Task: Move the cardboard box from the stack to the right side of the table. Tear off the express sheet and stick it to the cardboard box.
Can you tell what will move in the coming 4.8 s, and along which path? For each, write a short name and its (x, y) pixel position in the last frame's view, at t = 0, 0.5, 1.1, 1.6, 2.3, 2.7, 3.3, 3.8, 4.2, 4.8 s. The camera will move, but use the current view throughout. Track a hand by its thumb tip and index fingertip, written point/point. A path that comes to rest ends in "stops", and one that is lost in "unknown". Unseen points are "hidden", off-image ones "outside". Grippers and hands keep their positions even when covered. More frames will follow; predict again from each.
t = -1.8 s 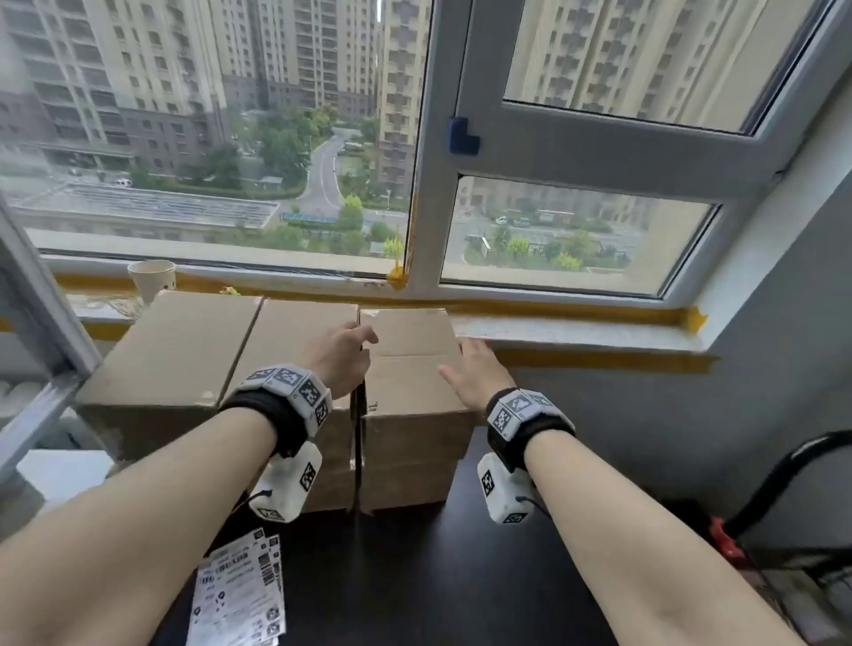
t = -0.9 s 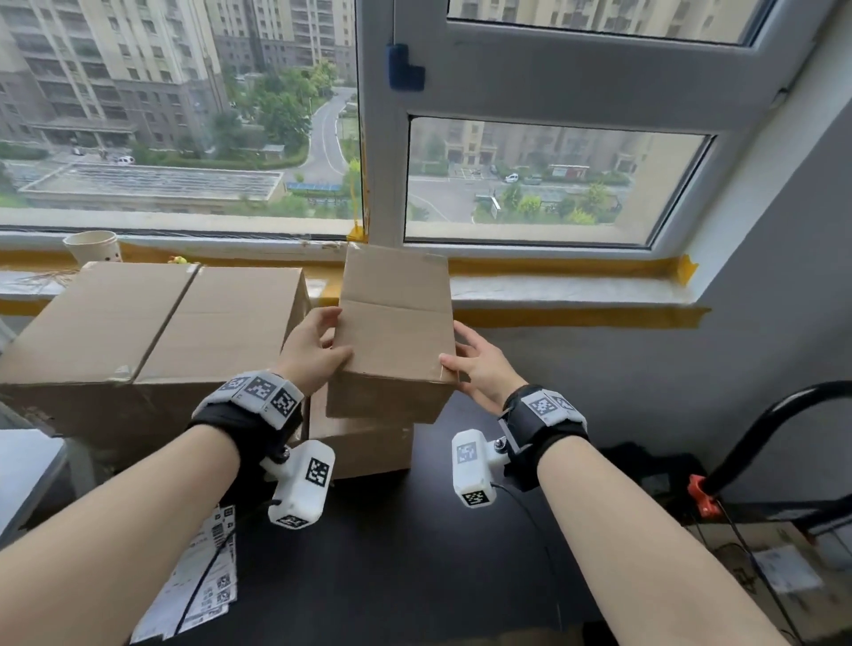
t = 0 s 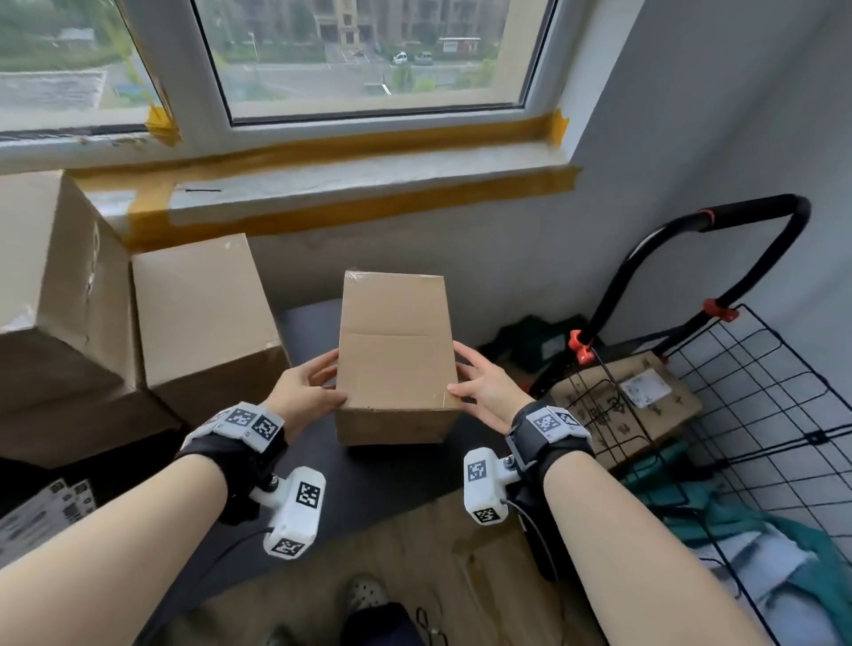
small cardboard box: (395, 357) (394, 356) (415, 347) stops
white express label: (33, 522) (33, 522) (33, 522) (33, 522) (33, 522) (33, 522) (52, 544) (75, 538) (103, 515) (117, 507)
pile of express labels: (43, 522) (43, 522) (43, 522) (43, 522) (43, 522) (43, 522) (22, 572) (25, 573) (21, 572) (18, 559)
left hand: (343, 400)/(342, 355) (335, 389)/(337, 356) (116, 476)/(121, 462) outside (2, 641)/(25, 575) (13, 621)/(22, 563) (37, 609)/(46, 555) outside/(56, 637) outside (82, 595)/(101, 535)
right hand: (450, 393)/(444, 342) (443, 364)/(445, 340) (212, 422)/(214, 402) (46, 564)/(52, 541) (47, 604)/(44, 535) (46, 586)/(46, 535) (62, 590)/(77, 541) (99, 576)/(93, 535) (122, 563)/(119, 515) (142, 517)/(156, 473)

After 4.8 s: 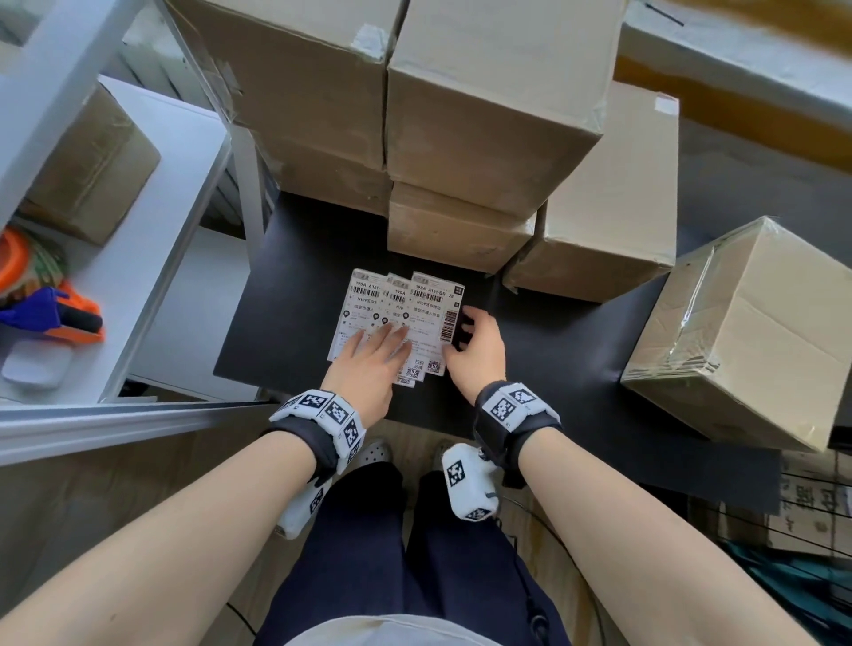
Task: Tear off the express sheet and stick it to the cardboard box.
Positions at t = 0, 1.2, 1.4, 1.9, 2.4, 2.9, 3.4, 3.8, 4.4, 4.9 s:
white express label: (434, 321) (482, 319) (481, 306) (498, 330) (495, 333) (492, 348) (493, 348) (496, 346) (523, 315) (536, 319)
white backing paper: hidden hidden hidden hidden hidden hidden hidden hidden (451, 315) (424, 327)
pile of express labels: (366, 320) (403, 342) stops
left hand: (390, 375)/(411, 335) (442, 289)/(441, 292) (455, 276)/(454, 285) (505, 267)/(502, 284) (501, 280)/(503, 291) (512, 277)/(514, 292) (529, 281)/(517, 297) (519, 282)/(515, 288) (413, 320)/(412, 317) (371, 328)/(375, 327)
right hand: (446, 341)/(463, 308) (496, 299)/(493, 275) (494, 289)/(486, 278) (506, 299)/(496, 287) (515, 297)/(499, 287) (502, 310)/(496, 291) (502, 317)/(496, 292) (520, 290)/(505, 287) (558, 298)/(545, 300) (589, 306)/(576, 305)

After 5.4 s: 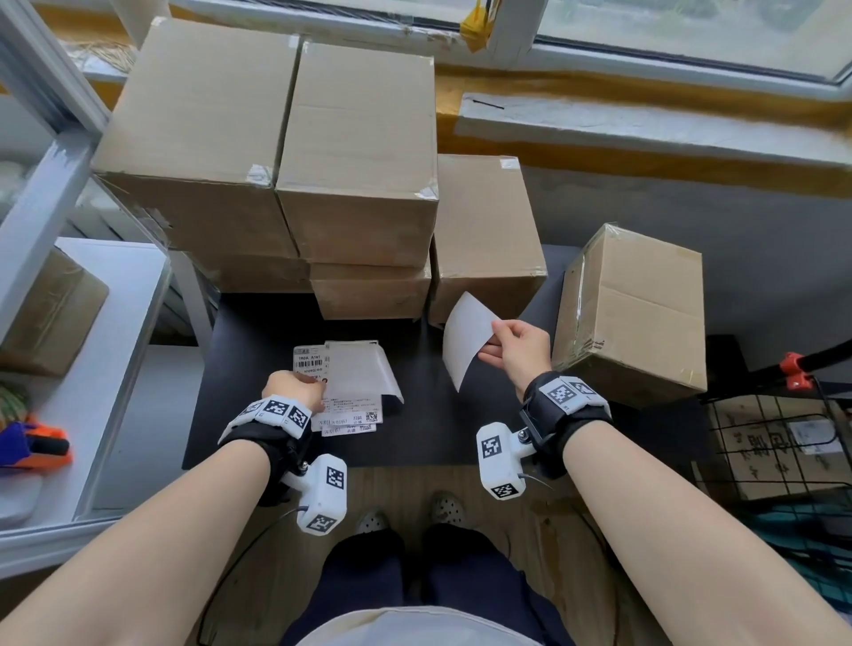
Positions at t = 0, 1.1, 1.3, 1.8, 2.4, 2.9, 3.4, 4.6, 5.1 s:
white express label: (466, 338) (530, 289) (552, 283) (630, 283) (654, 304) (653, 307) (653, 308) (641, 311) (657, 308)
white backing paper: (363, 370) hidden hidden hidden hidden (371, 350) stops
left hand: (319, 386)/(318, 389) (535, 284)/(530, 285) (541, 263)/(541, 268) (615, 269)/(625, 253) (633, 300)/(618, 274) (634, 301)/(627, 283) (631, 298)/(638, 292) (616, 316)/(621, 281) (600, 318)/(607, 282)
right hand: (496, 321)/(490, 324) (547, 276)/(531, 279) (586, 274)/(581, 275) (650, 284)/(648, 285) (675, 297)/(674, 306) (671, 297)/(670, 308) (672, 301)/(673, 311) (644, 300)/(659, 271) (618, 335)/(624, 301)

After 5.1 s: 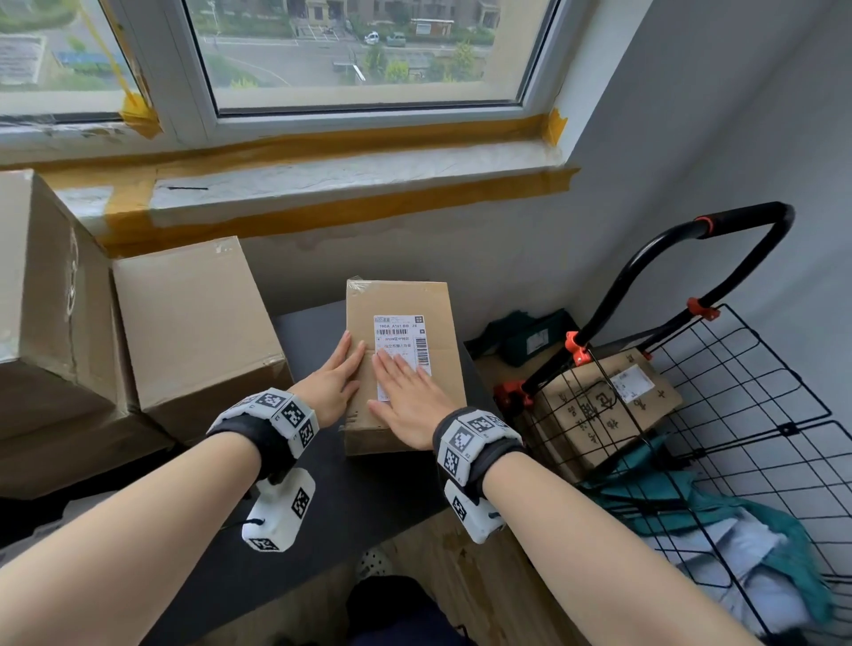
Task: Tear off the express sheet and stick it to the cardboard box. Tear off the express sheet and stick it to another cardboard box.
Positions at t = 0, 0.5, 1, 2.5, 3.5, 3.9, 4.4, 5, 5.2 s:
small cardboard box: (402, 364) (401, 366) (391, 355) (384, 278) stops
white express label: (402, 356) (401, 358) (391, 346) (381, 267) stops
left hand: (357, 381)/(360, 339) (364, 383)/(360, 337) (375, 383)/(352, 364) (316, 347)/(309, 330) outside outside/(24, 626) outside/(51, 604) (61, 612)/(54, 600) (64, 608)/(54, 595)
right hand: (371, 398)/(377, 356) (415, 409)/(429, 369) (434, 366)/(440, 342) (400, 307)/(397, 307) (69, 594)/(81, 573) (80, 629)/(73, 582) (86, 621)/(87, 572) (77, 619)/(87, 571) (84, 616)/(80, 575)

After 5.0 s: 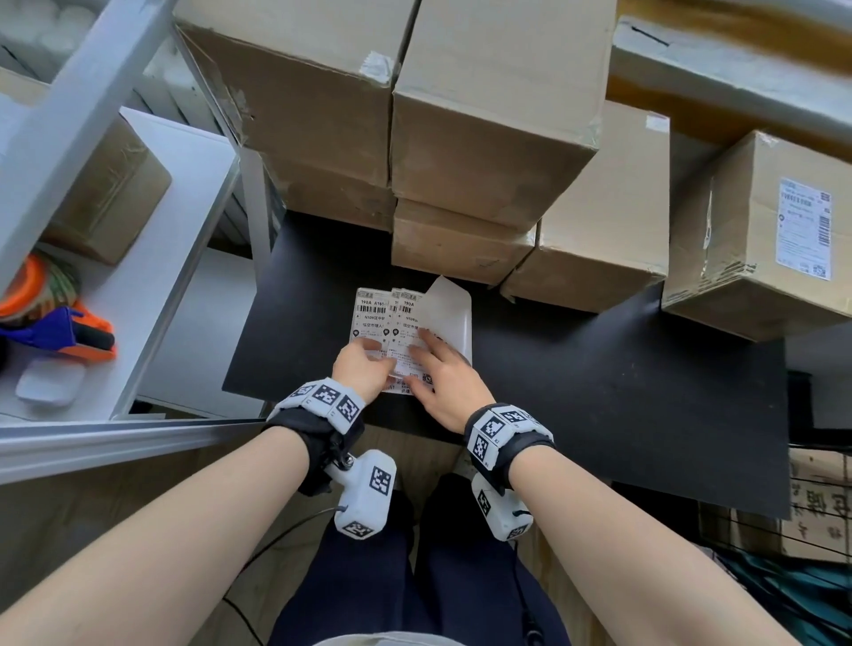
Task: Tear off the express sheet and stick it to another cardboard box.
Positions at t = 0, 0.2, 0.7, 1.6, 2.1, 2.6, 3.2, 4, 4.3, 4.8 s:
white express label: (406, 338) (407, 335) (415, 314) (466, 308) (467, 317) (469, 333) (468, 342) (512, 303) (537, 304) (523, 312)
white backing paper: hidden hidden hidden hidden hidden hidden hidden (445, 344) (412, 371) (425, 331)
left hand: (393, 361)/(383, 348) (398, 361)/(387, 345) (400, 293)/(408, 316) (468, 292)/(465, 295) (477, 298)/(476, 303) (490, 299)/(491, 305) (497, 305)/(498, 312) (393, 366)/(399, 378) (381, 355)/(385, 365) (407, 327)/(404, 307)
right hand: (406, 375)/(411, 344) (412, 376)/(409, 344) (456, 314)/(433, 302) (470, 310)/(462, 283) (479, 312)/(466, 292) (491, 301)/(479, 293) (491, 298)/(482, 303) (579, 283)/(570, 288) (606, 291)/(593, 294) (591, 301)/(573, 306)

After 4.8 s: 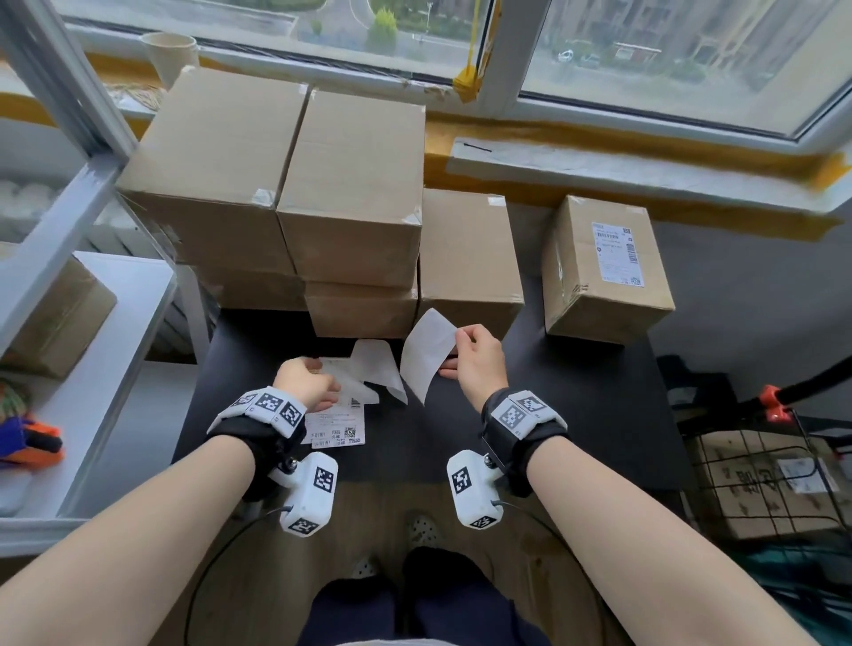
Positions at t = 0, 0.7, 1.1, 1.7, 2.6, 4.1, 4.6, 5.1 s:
small cardboard box: (469, 260) (469, 260) (469, 260) (469, 260) (469, 260) (470, 257) (488, 258) (484, 260)
white express label: (426, 353) (427, 325) (455, 318) (496, 262) (468, 246) (470, 245) (488, 249) (480, 254)
left hand: (329, 381)/(327, 366) (431, 351)/(430, 325) (445, 298)/(452, 298) (478, 266)/(472, 237) (447, 262)/(451, 258) (443, 304)/(452, 269) (458, 303)/(468, 264) (447, 305)/(467, 279)
right hand: (463, 330)/(452, 336) (446, 312)/(426, 330) (489, 288)/(482, 302) (512, 260)/(517, 261) (481, 240)/(485, 249) (483, 297)/(476, 271) (501, 300)/(499, 274) (488, 261)/(487, 241)

